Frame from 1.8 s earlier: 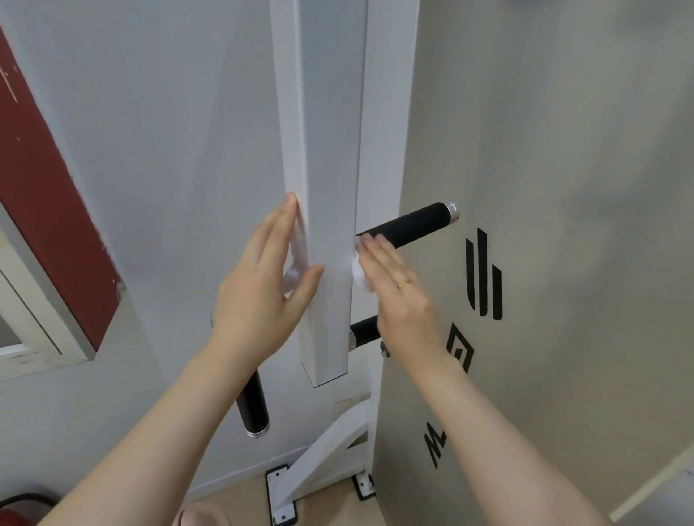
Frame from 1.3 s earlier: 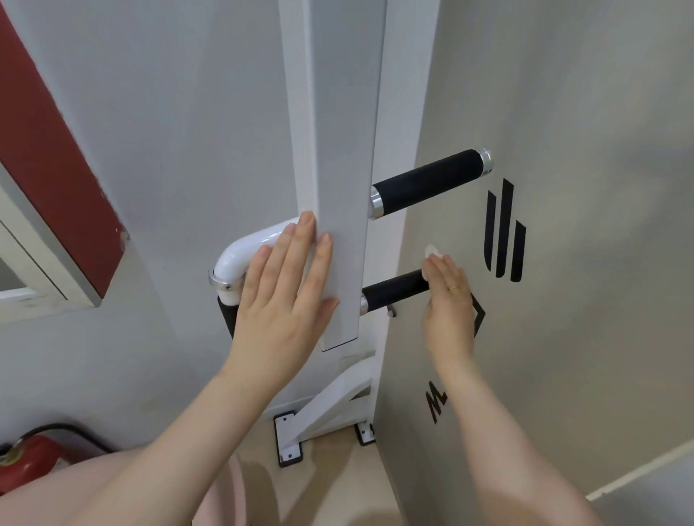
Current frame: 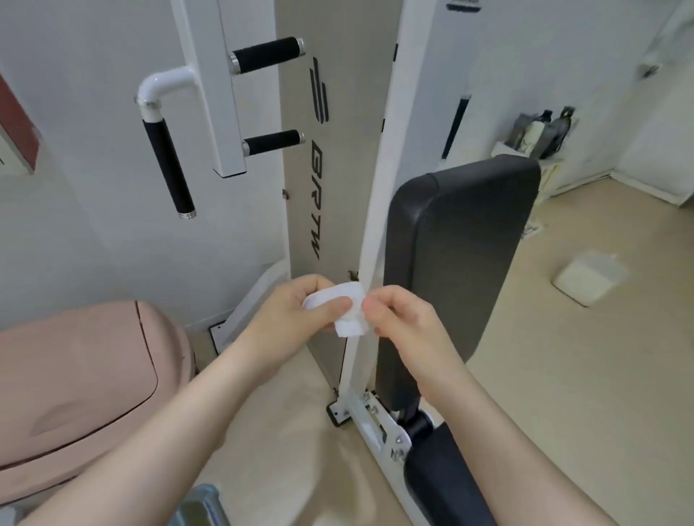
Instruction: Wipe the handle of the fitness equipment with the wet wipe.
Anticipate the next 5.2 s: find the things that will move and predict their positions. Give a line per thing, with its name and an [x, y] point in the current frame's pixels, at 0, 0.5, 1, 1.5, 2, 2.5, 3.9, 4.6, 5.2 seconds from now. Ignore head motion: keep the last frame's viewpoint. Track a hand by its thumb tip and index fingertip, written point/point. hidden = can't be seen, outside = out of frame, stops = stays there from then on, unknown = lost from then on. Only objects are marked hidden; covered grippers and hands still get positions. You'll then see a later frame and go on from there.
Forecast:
white wet wipe: [343, 308] [655, 420] outside outside [603, 180] [490, 147] [457, 144] [460, 132] [470, 107]
left hand: [348, 298]/[340, 308] [647, 407]/[620, 399] outside outside [590, 182]/[600, 179] [492, 141]/[484, 135] [466, 96]/[462, 90] [465, 94]/[459, 88] [462, 94]/[466, 88]
right hand: [359, 298]/[352, 308] [678, 414]/[693, 430] outside outside [600, 179]/[592, 171] [496, 142]/[492, 140] [455, 145]/[453, 137] [456, 130]/[461, 125] [473, 111]/[473, 105]

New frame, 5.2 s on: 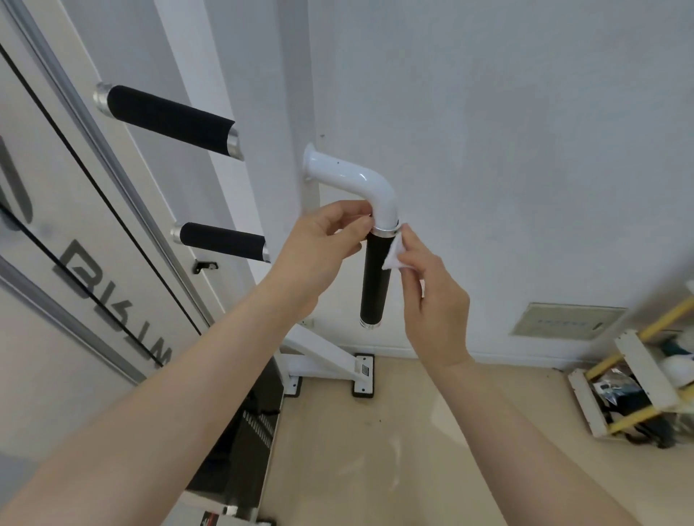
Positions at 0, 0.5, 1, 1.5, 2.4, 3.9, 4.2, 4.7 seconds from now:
white wet wipe: [395, 252] [367, 284] [382, 246] [414, 212] [401, 267] [377, 309] [371, 256] [357, 322]
left hand: [370, 220]/[382, 208] [345, 239]/[378, 227] [350, 200]/[385, 209] [384, 212]/[384, 204] [377, 229]/[387, 225] [362, 251]/[374, 230] [346, 243]/[364, 227] [343, 243]/[373, 242]
right hand: [407, 262]/[400, 251] [366, 316]/[368, 325] [387, 280]/[384, 287] [420, 208]/[417, 207] [390, 264]/[400, 261] [378, 304]/[378, 307] [377, 256]/[373, 258] [350, 324]/[360, 329]

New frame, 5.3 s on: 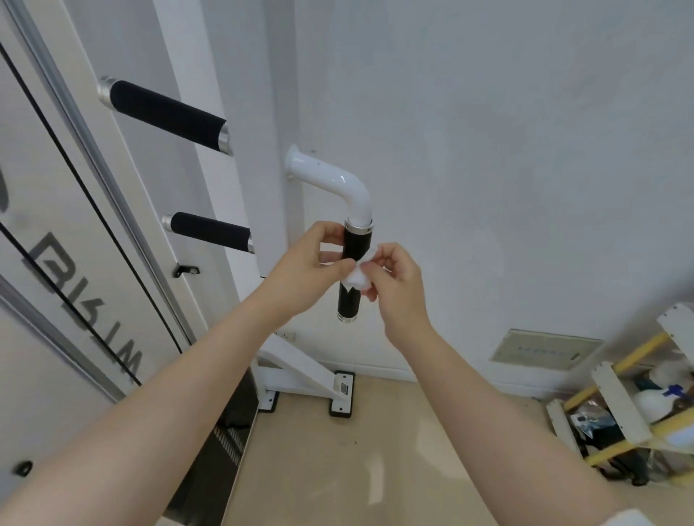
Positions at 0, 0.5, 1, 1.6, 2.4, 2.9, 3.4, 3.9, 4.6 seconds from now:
white wet wipe: [357, 278] [366, 265] [337, 315] [321, 326] [357, 320] [366, 270] [200, 258] hidden hidden
left hand: [353, 259]/[354, 231] [345, 261]/[330, 226] [336, 259]/[336, 247] [327, 260]/[350, 274] [319, 306]/[340, 263] [309, 295]/[337, 274] [157, 244]/[144, 220] [151, 242]/[166, 225] [143, 238]/[166, 230]
right hand: [366, 268]/[367, 261] [353, 255]/[333, 256] [352, 263]/[327, 272] [345, 301]/[328, 298] [356, 304]/[346, 304] [373, 256]/[363, 265] [218, 242]/[211, 238] [188, 264]/[178, 240] [179, 248]/[163, 209]

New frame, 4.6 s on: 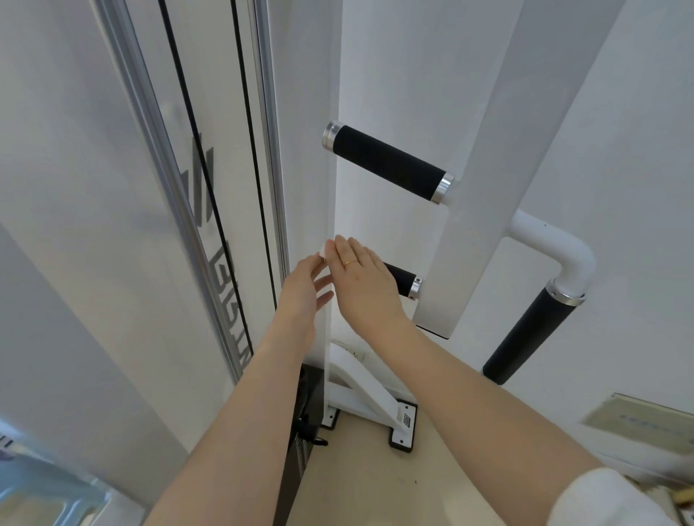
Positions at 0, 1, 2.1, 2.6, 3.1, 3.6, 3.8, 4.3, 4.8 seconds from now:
white wet wipe: hidden [371, 265] [360, 304] [353, 286] [376, 291] [355, 284] [362, 267] [376, 259] [355, 257]
left hand: [317, 258]/[334, 252] [322, 261]/[332, 253] [328, 253]/[332, 246] [333, 263]/[329, 258] [328, 259]/[330, 252] [342, 264]/[350, 270] [352, 267]/[363, 270] [361, 264]/[372, 262] [358, 269]/[369, 269]
right hand: [345, 271]/[335, 232] [386, 296]/[389, 271] [375, 307]/[365, 291] [350, 279]/[351, 268] [376, 263]/[360, 273] [359, 287]/[353, 277] [382, 277]/[373, 269] [402, 283]/[406, 257] [396, 292]/[401, 255]

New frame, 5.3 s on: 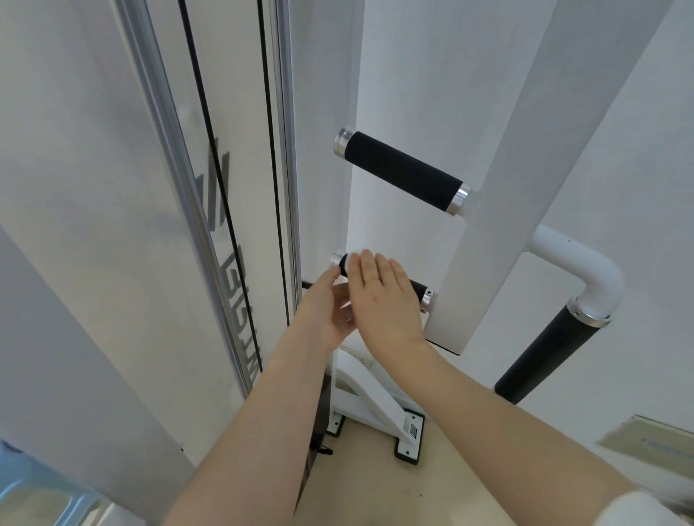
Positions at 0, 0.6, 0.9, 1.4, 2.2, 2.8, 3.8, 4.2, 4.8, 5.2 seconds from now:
white wet wipe: [348, 264] [401, 282] [395, 275] [382, 152] [393, 160] [400, 165] [380, 154] [364, 211] [374, 179] [388, 183]
left hand: [345, 268]/[369, 277] [350, 269]/[368, 282] [351, 263]/[347, 266] [351, 145]/[345, 128] [343, 150]/[356, 125] [336, 160]/[352, 117] [322, 164]/[343, 127] [317, 165]/[347, 124] [323, 167]/[344, 128] [333, 171]/[349, 124]
right hand: [366, 288]/[365, 263] [419, 294]/[406, 288] [429, 285]/[406, 275] [404, 183]/[391, 170] [395, 180]/[386, 155] [427, 197]/[416, 167] [418, 171]/[398, 156] [368, 219]/[367, 209] [377, 177]/[370, 169] [389, 187]/[383, 182]

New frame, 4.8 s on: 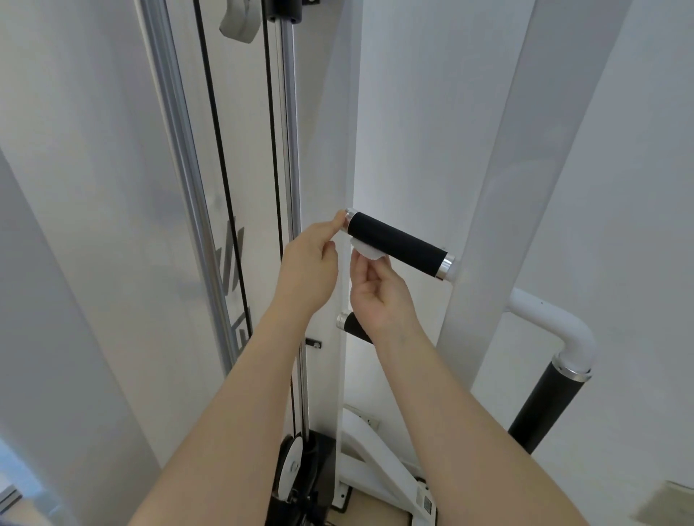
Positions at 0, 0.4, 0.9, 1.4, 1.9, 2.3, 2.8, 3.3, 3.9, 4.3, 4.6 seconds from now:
white wet wipe: [368, 249] [380, 253] [413, 258] [393, 259] [372, 241] [351, 203] [385, 221] [390, 242] [437, 431] outside hidden
left hand: [323, 241]/[341, 209] [332, 245]/[345, 206] [350, 240]/[338, 223] [376, 245]/[381, 243] [364, 238]/[382, 234] [352, 232]/[351, 222] [358, 236]/[359, 224] [357, 251]/[366, 243] [397, 372]/[417, 362] unknown
right hand: [369, 249]/[364, 240] [380, 257]/[376, 251] [407, 257]/[413, 257] [426, 262]/[409, 249] [403, 257]/[390, 243] [351, 204]/[367, 220] [402, 239]/[395, 235] [423, 253]/[406, 246] [465, 413]/[437, 427] outside unknown

